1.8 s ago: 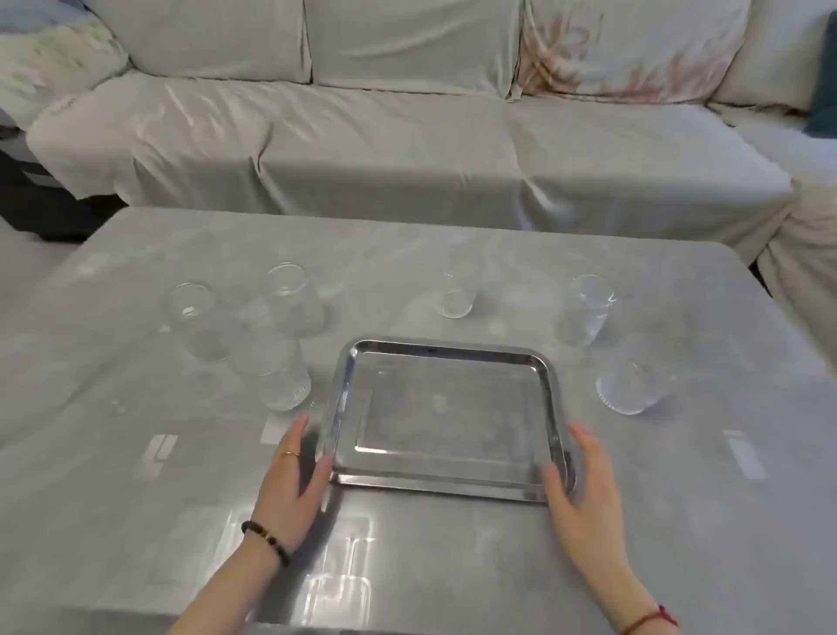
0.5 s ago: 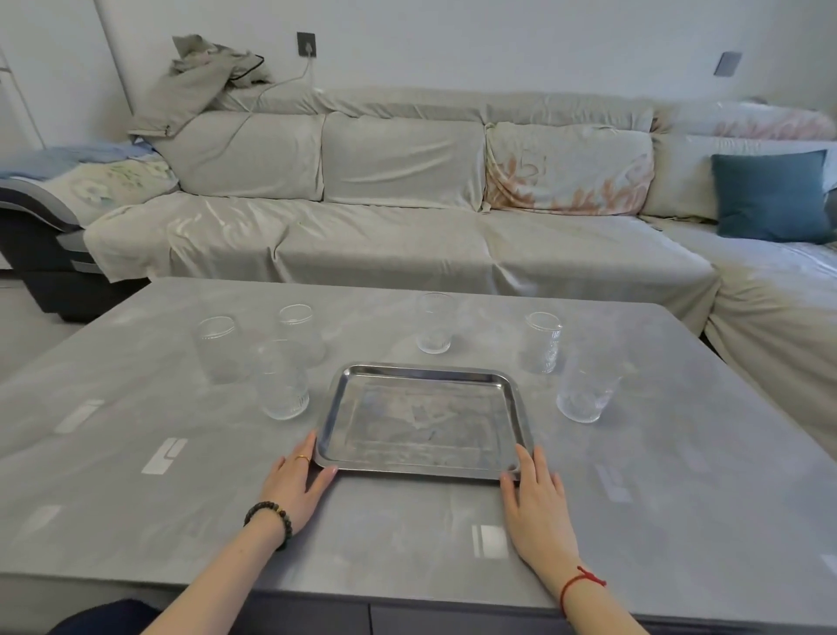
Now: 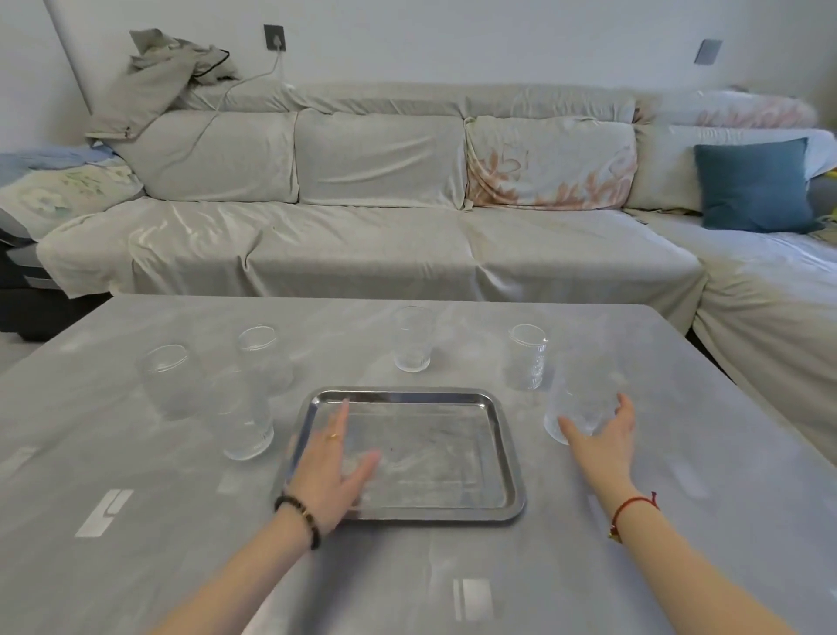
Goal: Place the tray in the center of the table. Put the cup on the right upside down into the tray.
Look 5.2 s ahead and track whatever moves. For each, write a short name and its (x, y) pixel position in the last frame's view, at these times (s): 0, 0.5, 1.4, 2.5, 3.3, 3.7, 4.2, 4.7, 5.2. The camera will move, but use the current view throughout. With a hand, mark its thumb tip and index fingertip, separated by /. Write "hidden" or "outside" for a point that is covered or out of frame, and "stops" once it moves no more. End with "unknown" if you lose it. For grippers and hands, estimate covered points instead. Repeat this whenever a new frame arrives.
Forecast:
ribbed clear glass cup: (579, 405) (579, 397) (477, 370) (467, 396) stops
ribbed clear glass cup: (526, 356) (526, 356) (526, 356) (526, 356) (526, 356) (526, 356) (527, 353) (493, 298) (395, 351)
left hand: (379, 447)/(348, 393) (607, 421)/(566, 381) (466, 356)/(450, 330) (447, 366)/(455, 365) (429, 371)/(451, 375) (506, 310)/(486, 298) (543, 360)/(511, 341) (511, 314)/(487, 282) (416, 366)/(394, 330)
right hand: (559, 418)/(617, 394) (563, 433)/(586, 396) (456, 381)/(484, 333) (467, 395)/(488, 367) (521, 398)/(509, 406) (508, 458)/(504, 432) (505, 363)/(531, 334) (469, 319)/(497, 285) (376, 377)/(400, 334)

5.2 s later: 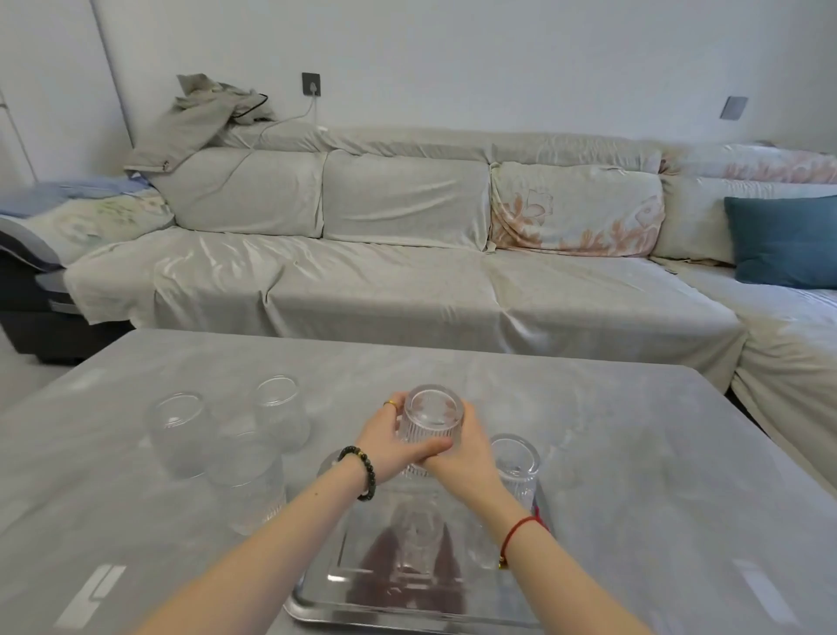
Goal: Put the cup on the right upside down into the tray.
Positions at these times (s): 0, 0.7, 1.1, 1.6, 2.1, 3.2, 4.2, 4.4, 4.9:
ribbed clear glass cup: (430, 426) (435, 472) (438, 476) stops
ribbed clear glass cup: (442, 398) (442, 398) (442, 398) (442, 398) (442, 398) (391, 369) (369, 458) (369, 465) (375, 469)
left hand: (452, 442)/(427, 396) (455, 489)/(427, 442) (456, 498)/(439, 457) (452, 498)/(429, 458) (428, 469)/(412, 452) (414, 374)/(379, 365) (378, 496)/(364, 440) (379, 504)/(363, 450) (385, 505)/(368, 448)
right hand: (406, 451)/(433, 401) (418, 506)/(451, 459) (427, 509)/(456, 480) (439, 534)/(468, 490) (444, 527)/(464, 484) (429, 403)/(422, 403) (339, 478)/(382, 419) (351, 489)/(396, 433) (367, 503)/(404, 461)

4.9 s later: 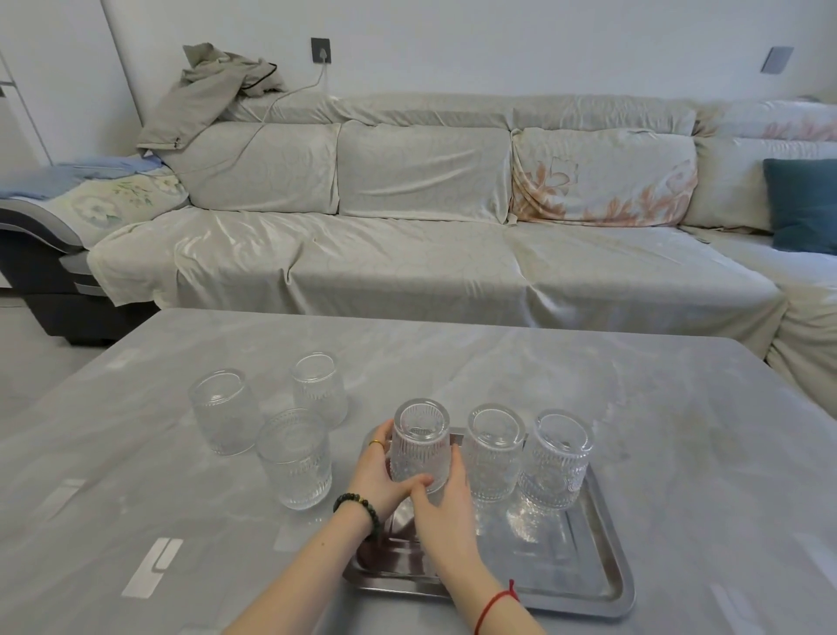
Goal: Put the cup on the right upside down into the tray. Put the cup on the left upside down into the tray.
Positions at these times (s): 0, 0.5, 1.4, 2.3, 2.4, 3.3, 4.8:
ribbed clear glass cup: (296, 461) (296, 461) (296, 461) (296, 461) (296, 461) (291, 457) (569, 518)
left hand: (433, 481)/(413, 424) (427, 479)/(391, 432) (411, 487)/(380, 436) (482, 498)/(463, 452) (467, 498)/(466, 459) (312, 449)/(255, 427) (609, 572)/(585, 504)
right hand: (417, 479)/(450, 437) (470, 511)/(479, 471) (472, 519)/(509, 461) (495, 519)/(513, 459) (498, 520)/(511, 471) (313, 472)/(303, 496) (553, 542)/(603, 486)

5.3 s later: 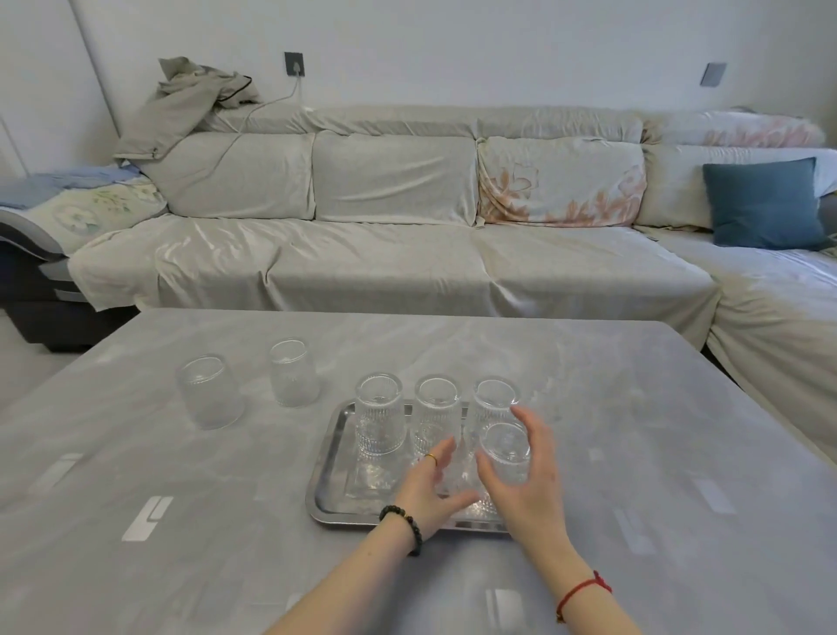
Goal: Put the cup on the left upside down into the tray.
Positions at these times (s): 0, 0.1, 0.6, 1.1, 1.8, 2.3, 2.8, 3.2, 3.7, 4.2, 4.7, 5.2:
ribbed clear glass cup: (294, 372) (294, 372) (291, 374) (292, 374) (415, 444) (437, 459) stops
ribbed clear glass cup: (211, 390) (211, 390) (211, 390) (211, 390) (211, 390) (211, 390) (211, 390) (211, 390) (213, 390) (277, 428) (365, 452) (371, 456)
left hand: (481, 493)/(453, 437) (438, 480)/(426, 438) (278, 396)/(253, 374) (292, 402)/(257, 369) (428, 480)/(404, 427) (462, 488)/(433, 433) (450, 496)/(425, 427) (242, 393)/(213, 370) (234, 378)/(192, 353) (304, 434)/(261, 375) (375, 478)/(343, 419) (381, 480)/(360, 437)
right hand: (476, 452)/(503, 406) (439, 442)/(439, 408) (264, 393)/(299, 351) (257, 379)/(290, 341) (379, 461)/(417, 402) (440, 505)/(455, 450) (438, 511)/(451, 456) (467, 501)/(457, 474) (328, 473)/(303, 444) (275, 486)/(315, 410) (344, 486)/(391, 428) (369, 494)/(402, 438)

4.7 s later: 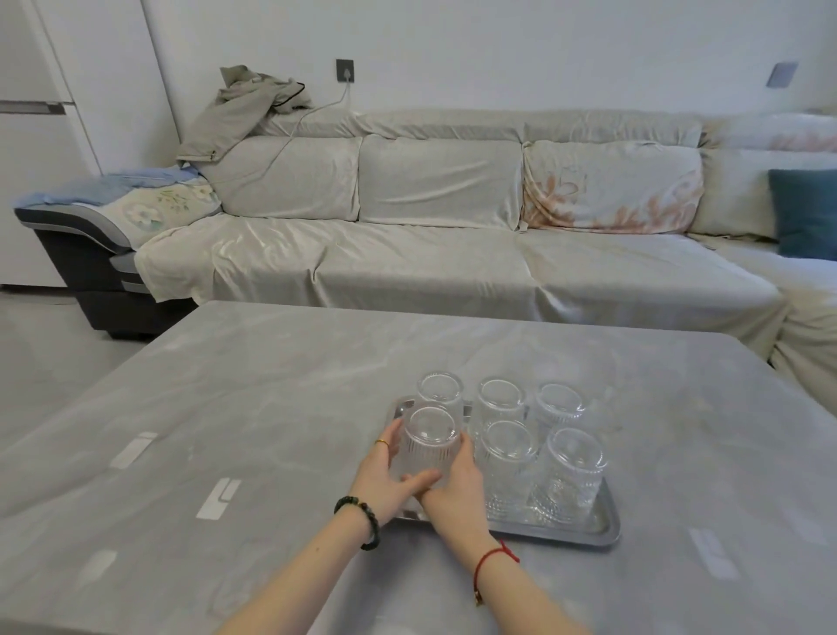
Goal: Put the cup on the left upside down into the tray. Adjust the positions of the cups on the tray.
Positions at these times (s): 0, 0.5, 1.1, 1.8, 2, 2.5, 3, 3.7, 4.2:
left hand: (442, 476)/(407, 415) (445, 479)/(421, 435) (444, 485)/(413, 434) (421, 436)/(401, 407) (411, 383)/(408, 373) (413, 371)/(420, 381) (390, 406)/(395, 408) (413, 524)/(375, 460) (409, 521)/(376, 459)
right hand: (410, 481)/(454, 427) (434, 492)/(465, 438) (491, 512)/(530, 451) (569, 487)/(596, 444) (563, 472)/(606, 440) (597, 440)/(602, 426) (600, 389)/(578, 395) (568, 541)/(609, 487) (570, 535)/(605, 481)

